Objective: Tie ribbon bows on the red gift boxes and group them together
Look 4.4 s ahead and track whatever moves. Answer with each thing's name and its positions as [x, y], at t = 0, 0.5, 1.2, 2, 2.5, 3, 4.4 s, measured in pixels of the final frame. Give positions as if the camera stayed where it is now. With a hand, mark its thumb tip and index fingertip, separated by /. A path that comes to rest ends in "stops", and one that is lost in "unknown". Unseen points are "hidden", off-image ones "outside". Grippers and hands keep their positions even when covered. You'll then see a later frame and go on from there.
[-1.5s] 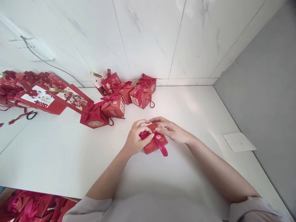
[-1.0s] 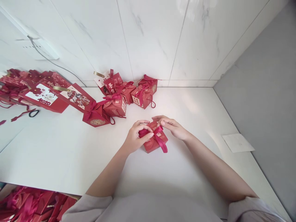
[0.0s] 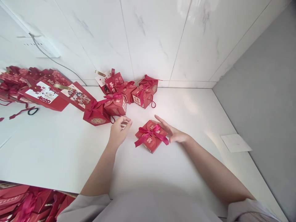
red gift box with magenta bow: [151, 136] [133, 131] [81, 171] outside outside outside hidden
red gift box with round gold emblem: [97, 113] [97, 113] [97, 113] [97, 113] [97, 113] [97, 113] [140, 131]
left hand: [132, 121]/[130, 123] [128, 118]/[124, 108] [84, 174]/[73, 149] [36, 189]/[12, 198] [41, 181]/[19, 190] [36, 156]/outside [138, 134]/[135, 117]
right hand: [169, 140]/[155, 117] [166, 128]/[156, 129] [163, 131]/[158, 131] [163, 131]/[158, 131] [162, 131]/[157, 131] [161, 130]/[156, 130] [159, 127]/[155, 127]

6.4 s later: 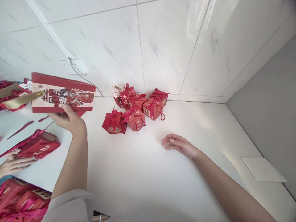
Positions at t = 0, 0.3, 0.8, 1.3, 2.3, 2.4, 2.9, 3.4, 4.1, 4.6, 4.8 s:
red gift box with round gold emblem: [114, 123] [114, 123] [114, 123] [114, 123] [114, 123] [114, 123] [114, 123] [114, 123] [155, 114] [167, 107] [167, 107]
light red gift box with bow and cord handle: [135, 120] [135, 120] [135, 120] [135, 120] [135, 120] [135, 119] [129, 118] [130, 118] [177, 121] [187, 111] [186, 106]
red gift box with bow and white label: [153, 109] [153, 109] [153, 109] [153, 109] [153, 109] [153, 109] [153, 109] [153, 109] [196, 113] [207, 108] [207, 107]
red gift bag with couple illustration: [63, 94] [151, 137] [161, 139] [161, 138] [147, 153] stops
dark red gift box with gold lettering: [41, 146] [41, 146] [41, 146] [41, 146] [103, 141] [104, 143] [102, 141] [88, 129] [137, 124] [151, 110] [151, 106]
left hand: [70, 106]/[58, 101] [141, 137]/[138, 129] [145, 143]/[147, 134] [71, 138]/[71, 133] [94, 143]/[96, 137] [98, 152]/[100, 139] [99, 153]/[98, 133] [92, 135]/[84, 127] [134, 133]/[137, 122] [152, 118]/[146, 107] [151, 115]/[145, 106]
right hand: [170, 140]/[166, 140] [174, 133]/[171, 134] [168, 150]/[167, 129] [166, 146]/[164, 132] [148, 134]/[150, 119] [138, 131]/[143, 110] [134, 124]/[134, 113] [129, 124]/[124, 110] [175, 129]/[171, 112] [183, 116]/[185, 103] [183, 111]/[184, 100]

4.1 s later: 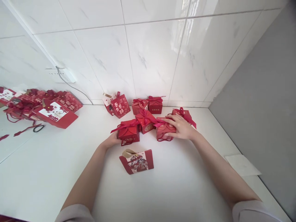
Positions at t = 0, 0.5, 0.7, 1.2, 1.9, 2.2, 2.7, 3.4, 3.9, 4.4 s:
red gift box with round gold emblem: [146, 121] [158, 114] [158, 114] [159, 114] [159, 114] [159, 114] [159, 114] [155, 114] [157, 112] [157, 112]
light red gift box with bow and cord handle: [165, 128] [174, 118] [173, 113] [172, 107] stops
red gift box with bow and white label: [184, 118] [194, 114] [193, 113] [188, 109] [189, 107] [189, 107] [182, 121] [171, 115] stops
dark red gift box with gold lettering: [129, 132] [142, 117] [142, 114] [142, 113] [143, 113] [142, 114] [143, 114] [140, 113] stops
left hand: [127, 141]/[129, 130] [145, 125]/[138, 114] [143, 122]/[138, 114] [143, 121]/[138, 116] [144, 122]/[138, 116] [144, 122]/[138, 116] [144, 122]/[138, 115] [138, 119]/[134, 111] [121, 127]/[125, 124] [123, 133]/[135, 135]
right hand: [166, 135]/[161, 119] [173, 121]/[174, 109] [173, 117]/[173, 106] [187, 110]/[196, 104] [191, 112]/[198, 103] [188, 111]/[194, 98] [186, 127]/[185, 112] [170, 119]/[180, 107] [182, 131]/[191, 121] [141, 160]/[132, 142]

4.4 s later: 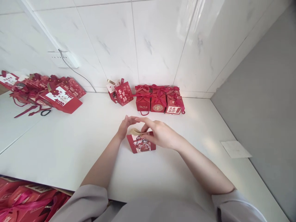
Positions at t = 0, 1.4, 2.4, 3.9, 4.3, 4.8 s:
red gift bag with couple illustration: [142, 142] [151, 117] stops
left hand: [127, 116]/[137, 120] [144, 113]/[147, 109] [144, 115]/[147, 112] stops
right hand: [144, 137]/[137, 121] [164, 114]/[159, 113] stops

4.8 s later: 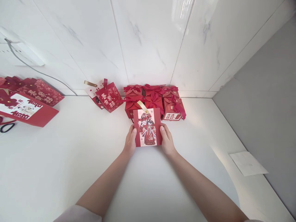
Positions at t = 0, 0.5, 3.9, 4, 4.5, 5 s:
red gift bag with couple illustration: [148, 127] [148, 127] [152, 139] stops
left hand: [136, 128]/[140, 123] [136, 128]/[139, 124] [144, 147]/[147, 123] [146, 148]/[149, 124] [145, 147]/[150, 124] [145, 146]/[150, 124]

